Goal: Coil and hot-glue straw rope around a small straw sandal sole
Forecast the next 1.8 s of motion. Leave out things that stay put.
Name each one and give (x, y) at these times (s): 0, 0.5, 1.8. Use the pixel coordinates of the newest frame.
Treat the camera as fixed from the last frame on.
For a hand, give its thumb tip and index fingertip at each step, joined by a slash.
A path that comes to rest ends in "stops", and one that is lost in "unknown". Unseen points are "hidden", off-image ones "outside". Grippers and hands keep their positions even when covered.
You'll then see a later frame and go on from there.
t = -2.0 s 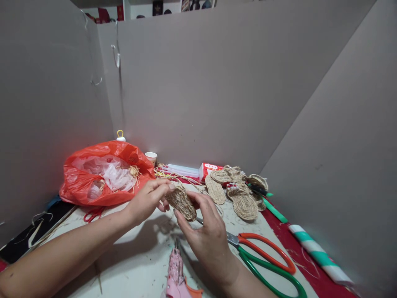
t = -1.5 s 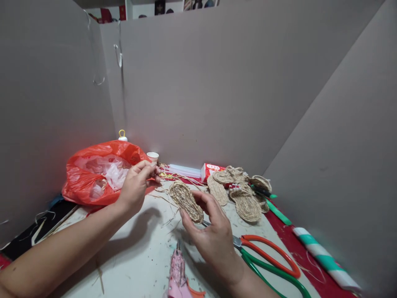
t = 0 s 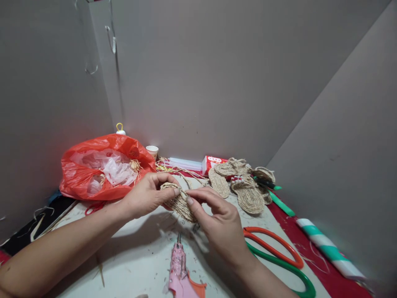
small woven straw sandal sole: (180, 203) (178, 205) (181, 194)
right hand: (192, 199)/(184, 196) (188, 214)/(182, 199) (185, 208)/(188, 189)

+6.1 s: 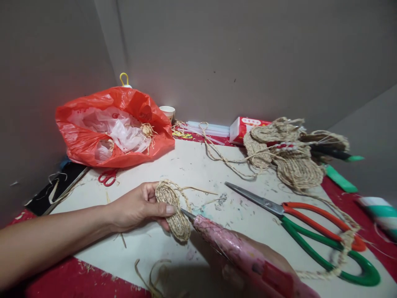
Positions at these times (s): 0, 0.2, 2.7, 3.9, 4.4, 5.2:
small woven straw sandal sole: (174, 213) (175, 216) (175, 206) (170, 195) (162, 190) (167, 218)
pink hot glue gun: (242, 252) (244, 252) hidden (242, 256) (192, 282) (192, 282)
braided straw rope: (346, 244) (346, 244) (346, 244) (346, 244) (346, 244) (337, 227)
left hand: (179, 212)/(179, 209) (180, 216)/(181, 213) (179, 207)/(178, 203) (171, 193)/(173, 192) (165, 187)/(167, 182) (171, 217)/(177, 209)
right hand: (207, 264)/(197, 244) (209, 257)/(193, 229) unknown

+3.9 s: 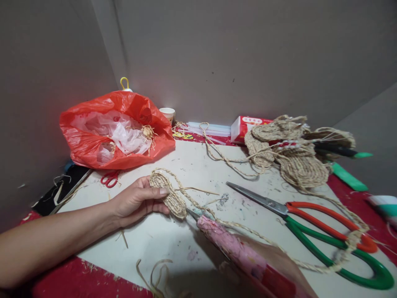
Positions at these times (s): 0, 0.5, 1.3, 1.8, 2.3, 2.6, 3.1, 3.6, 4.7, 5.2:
small woven straw sandal sole: (169, 195) (161, 190) (166, 217) (169, 218) (168, 221) (168, 221) (167, 219) (169, 218) (167, 222) (167, 227)
pink hot glue gun: (241, 255) (208, 277) stops
braided straw rope: (349, 244) (349, 244) (335, 224) (345, 239) (334, 248) (331, 246) (332, 245) (332, 243) (324, 242) (324, 243)
left hand: (171, 193)/(173, 192) (163, 187)/(166, 182) (169, 216)/(176, 208) (171, 215)/(176, 210) (173, 218)/(177, 214) (174, 219)/(177, 215) (174, 217)/(178, 209) (175, 213)/(177, 216) (173, 212)/(174, 219) (173, 220)/(176, 223)

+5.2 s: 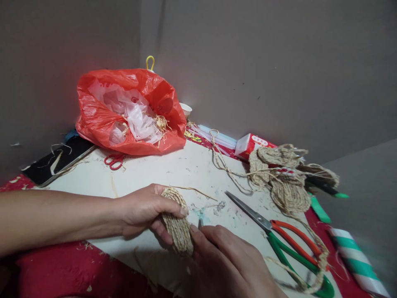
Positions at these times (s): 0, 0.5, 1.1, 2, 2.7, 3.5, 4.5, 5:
small woven straw sandal sole: (178, 221) (199, 208) (200, 219) (201, 224) (197, 215) (189, 225) (190, 224) (189, 229)
braided straw rope: (323, 262) (369, 279) outside outside (377, 280) (364, 279) (362, 277) (356, 277)
left hand: (188, 217)/(188, 219) (205, 226)/(213, 214) (210, 261)/(223, 224) (213, 259)/(218, 244) (205, 227)/(201, 225) (205, 237)/(200, 234) (204, 234)/(206, 227) (208, 242)/(202, 241)
right hand: (196, 258)/(185, 235) (211, 235)/(212, 214) (212, 248)/(214, 223) (215, 223)/(211, 228) (204, 228)/(205, 224) (198, 233)/(198, 236) (200, 239)/(198, 236) (204, 235)/(196, 244)

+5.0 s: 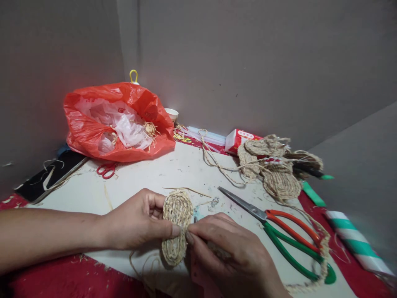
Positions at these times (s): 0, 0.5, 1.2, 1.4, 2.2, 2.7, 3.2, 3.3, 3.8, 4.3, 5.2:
small woven straw sandal sole: (176, 227) (174, 230) (186, 204) (176, 217) (174, 222) (172, 222) (174, 217) (175, 218) (180, 217) (178, 224) (180, 227)
braided straw rope: (324, 250) (327, 252) (337, 258) (332, 256) (321, 250) (317, 248) (320, 248) (322, 249) (326, 247) (321, 245) (319, 244)
left hand: (191, 235)/(188, 236) (191, 236)/(186, 235) (184, 215)/(185, 184) (183, 219)/(182, 206) (177, 225)/(179, 217) (176, 220)/(177, 218) (178, 210)/(175, 206) (178, 213)/(176, 210) (178, 244)/(191, 201) (180, 235)/(181, 218) (181, 235)/(186, 219)
right hand: (193, 231)/(186, 241) (188, 251)/(182, 239) (199, 226)/(193, 204) (194, 235)/(178, 214) (191, 224)/(193, 237) (200, 232)/(188, 231) (189, 230)/(188, 223) (191, 231)/(189, 225) (196, 231)/(194, 221) (193, 234)/(193, 227) (189, 234)/(184, 220)

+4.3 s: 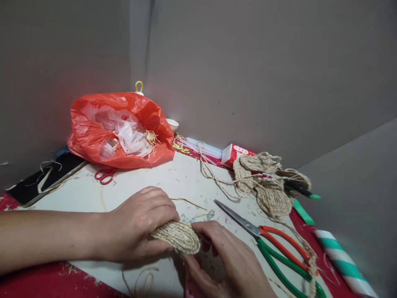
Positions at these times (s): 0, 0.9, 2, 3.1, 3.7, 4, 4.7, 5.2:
small woven straw sandal sole: (176, 236) (178, 239) (182, 236) (183, 238) (183, 249) (181, 250) (178, 247) (176, 244)
braided straw rope: (312, 265) (310, 264) (314, 269) (317, 264) (321, 267) (317, 265) (310, 265) (302, 261)
left hand: (177, 247)/(179, 230) (179, 248)/(184, 231) (181, 251)/(185, 222) (178, 257)/(182, 217) (179, 262)/(191, 236) (177, 262)/(186, 242) (181, 234)/(177, 230) (181, 235)/(175, 231)
right hand: (190, 247)/(190, 240) (186, 248)/(182, 232) (192, 248)/(192, 228) (193, 249)/(192, 233) (190, 253)/(185, 239) (189, 256)/(184, 244) (184, 257)/(181, 242) (179, 257)/(178, 237)

